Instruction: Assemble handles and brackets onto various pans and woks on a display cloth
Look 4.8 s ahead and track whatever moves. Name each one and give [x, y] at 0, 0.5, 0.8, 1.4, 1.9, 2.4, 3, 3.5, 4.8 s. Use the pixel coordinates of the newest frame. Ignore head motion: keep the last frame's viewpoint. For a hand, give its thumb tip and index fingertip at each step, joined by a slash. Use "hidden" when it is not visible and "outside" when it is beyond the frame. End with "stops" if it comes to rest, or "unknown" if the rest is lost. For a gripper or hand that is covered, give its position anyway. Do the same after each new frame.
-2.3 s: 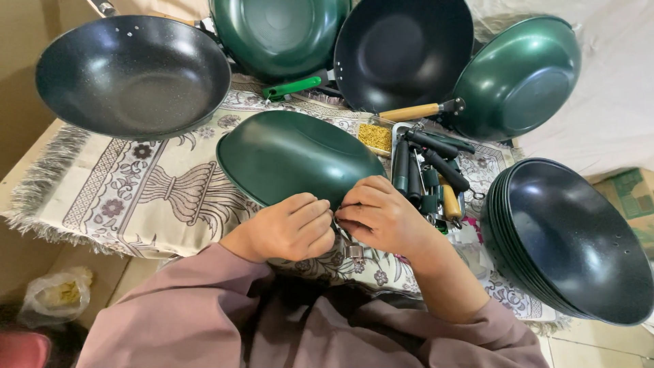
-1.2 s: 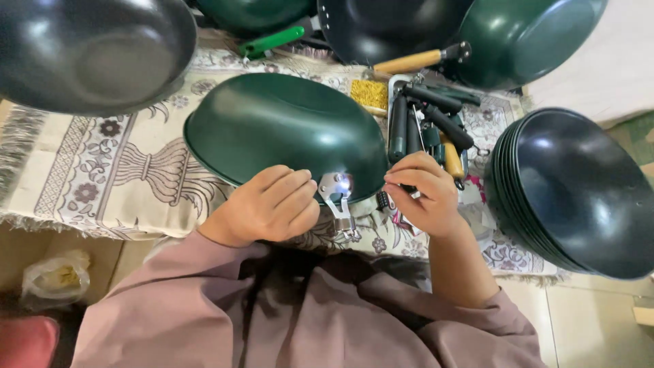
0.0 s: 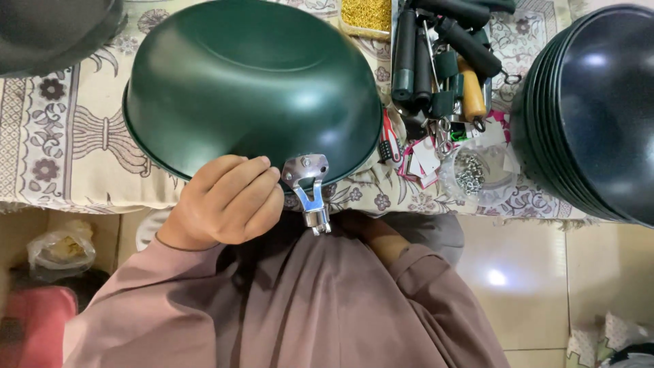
green wok without handle: [252, 90] [251, 95] [260, 99] [281, 101] [271, 101] [236, 115] [196, 104] stops
chrome handle bracket: [309, 188] [314, 194] [325, 197] [336, 200] [323, 198] [316, 203] [306, 211] [309, 209] [312, 206]
left hand: [279, 186]/[278, 187] [283, 202]/[285, 197] [295, 209]/[297, 206] [305, 208]/[309, 202] [284, 192]/[290, 180] [281, 200]/[283, 184] [269, 202]/[269, 180] [271, 210]/[272, 178] [269, 203]/[272, 179]
right hand: [330, 230]/[324, 222] [357, 255]/[343, 248] [457, 214]/[444, 206] [474, 170]/[463, 164] [465, 168]/[467, 168] [393, 179]/[393, 175] [290, 179]/[295, 178] [290, 172]/[295, 179] [288, 177]/[288, 171]

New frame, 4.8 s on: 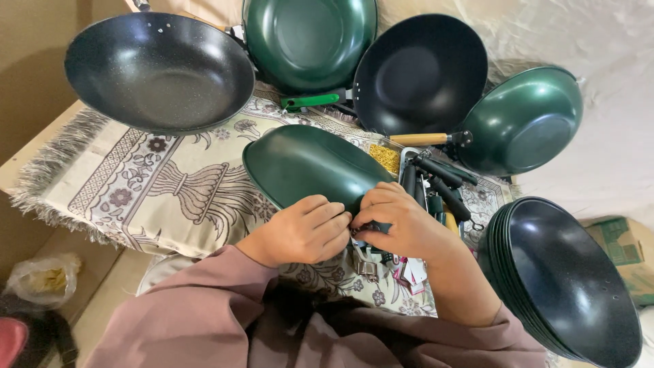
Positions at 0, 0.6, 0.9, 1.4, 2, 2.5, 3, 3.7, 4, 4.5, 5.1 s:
chrome handle bracket: [364, 255] [363, 255] [362, 256] [363, 257] [356, 257] [351, 252] [351, 251] [351, 249] [351, 254] [354, 256] [356, 261]
left hand: [351, 237]/[348, 226] [350, 235]/[348, 225] [348, 232]/[347, 226] [351, 234]/[347, 227] [342, 236]/[339, 228] [336, 228]/[334, 221] [339, 231]/[336, 222] [334, 230]/[334, 223] [334, 226]/[338, 222] [338, 221]/[345, 222] [340, 240]/[356, 214]
right hand: [351, 232]/[355, 227] [351, 234]/[356, 231] [350, 234]/[358, 234] [349, 235]/[359, 233] [341, 234]/[352, 229] [344, 227]/[351, 229] [339, 228]/[347, 226] [348, 231]/[349, 229] [345, 231]/[343, 228] [342, 238]/[345, 232] [341, 241]/[343, 233]

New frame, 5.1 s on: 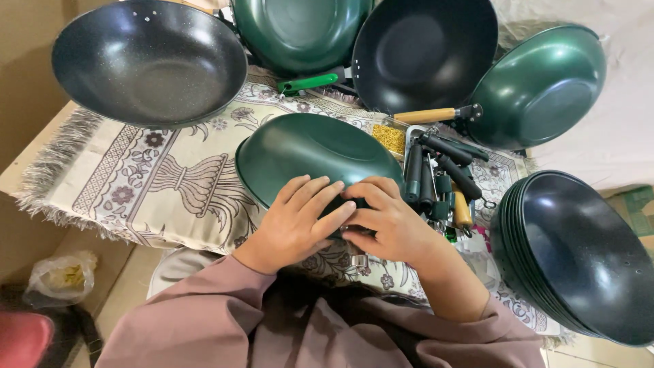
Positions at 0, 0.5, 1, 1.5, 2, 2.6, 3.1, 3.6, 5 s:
left hand: [339, 231]/[354, 205] [330, 240]/[354, 202] [330, 235]/[355, 202] [327, 240]/[353, 203] [324, 242]/[352, 205] [327, 240]/[352, 206] [327, 239]/[352, 205] [331, 236]/[351, 204] [338, 244]/[333, 227]
right hand: [340, 233]/[343, 224] [343, 229]/[342, 228] [342, 232]/[344, 229] [342, 230]/[343, 230] [340, 232]/[341, 229] [341, 233]/[342, 229] [338, 235]/[346, 229] [340, 231]/[346, 232] [337, 237]/[348, 237]

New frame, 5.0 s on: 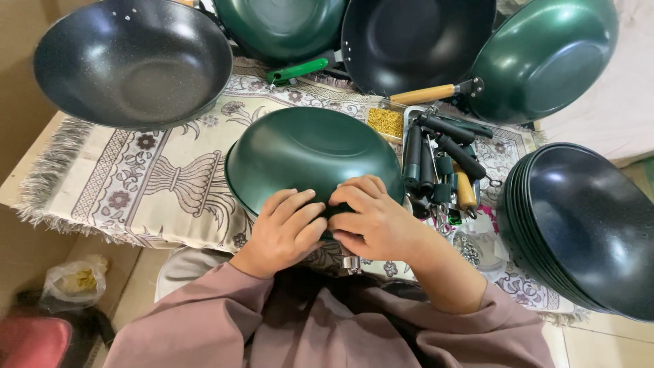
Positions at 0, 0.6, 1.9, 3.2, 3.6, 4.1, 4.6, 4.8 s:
green wok without handle: [314, 166] [313, 166] [313, 168] [311, 165] [302, 149] [296, 135] [300, 138] [302, 139]
chrome handle bracket: [349, 254] [347, 253] [348, 255] [344, 235] [341, 214] [352, 202] [357, 208] [361, 213]
left hand: [331, 238]/[325, 220] [332, 237]/[323, 219] [328, 231]/[333, 214] [322, 222]/[323, 217] [317, 208]/[318, 199] [325, 187]/[323, 181] [333, 191]/[327, 187] [334, 195]/[328, 192]
right hand: [329, 231]/[340, 230] [330, 228]/[340, 231] [330, 233]/[337, 230] [347, 232]/[343, 223] [357, 217]/[341, 209] [346, 174]/[340, 179] [344, 183]/[343, 184] [341, 191]/[346, 188]

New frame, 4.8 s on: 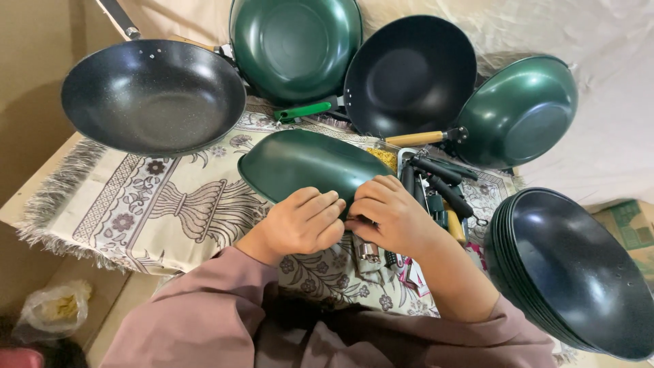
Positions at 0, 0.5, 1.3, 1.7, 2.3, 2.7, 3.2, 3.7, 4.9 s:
green wok without handle: [315, 172] [317, 175] [322, 179] [326, 178] [332, 178] [329, 177] [329, 183] [345, 206] [338, 210]
chrome handle bracket: [365, 241] [361, 244] [364, 252] [365, 252] [361, 246] [355, 241] [354, 249] [365, 282] [348, 287]
left hand: [343, 222]/[336, 220] [342, 223]/[338, 224] [346, 230]/[346, 227] [351, 230]/[350, 228] [338, 228]/[342, 230] [339, 228]/[341, 228] [341, 233]/[341, 233] [347, 262]/[368, 257] [330, 267]/[352, 261]
right hand: [348, 220]/[352, 217] [349, 220]/[350, 219] [352, 228]/[355, 226] [360, 223]/[359, 230] [351, 227]/[353, 224] [363, 225]/[361, 219] [355, 231]/[357, 225] [404, 272]/[407, 266] [469, 293]/[457, 291]

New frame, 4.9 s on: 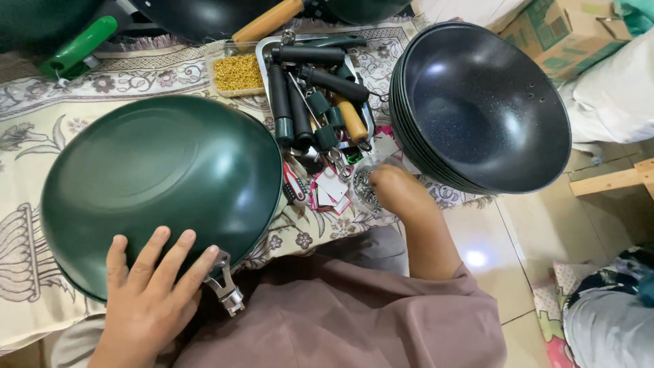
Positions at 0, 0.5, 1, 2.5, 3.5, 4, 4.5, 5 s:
green wok without handle: [161, 197] [159, 200] [155, 197] [134, 201] [136, 198] [135, 197] [121, 204] [118, 209]
chrome handle bracket: [224, 281] [215, 291] [215, 287] [212, 263] [213, 263] [216, 266] [187, 285] [165, 287]
left hand: [191, 270]/[214, 250] [184, 277]/[205, 256] [178, 276]/[204, 254] [172, 272]/[173, 252] [174, 270]/[175, 249] [170, 268]/[180, 253] [155, 294]/[165, 274] [137, 283]/[150, 268]
right hand: [388, 190]/[377, 191] [376, 186]/[371, 192] [377, 192]/[374, 191] [188, 204]/[187, 195] [200, 209]/[204, 194] [232, 226]/[233, 198] [204, 240]/[208, 207] [182, 253]/[192, 205]

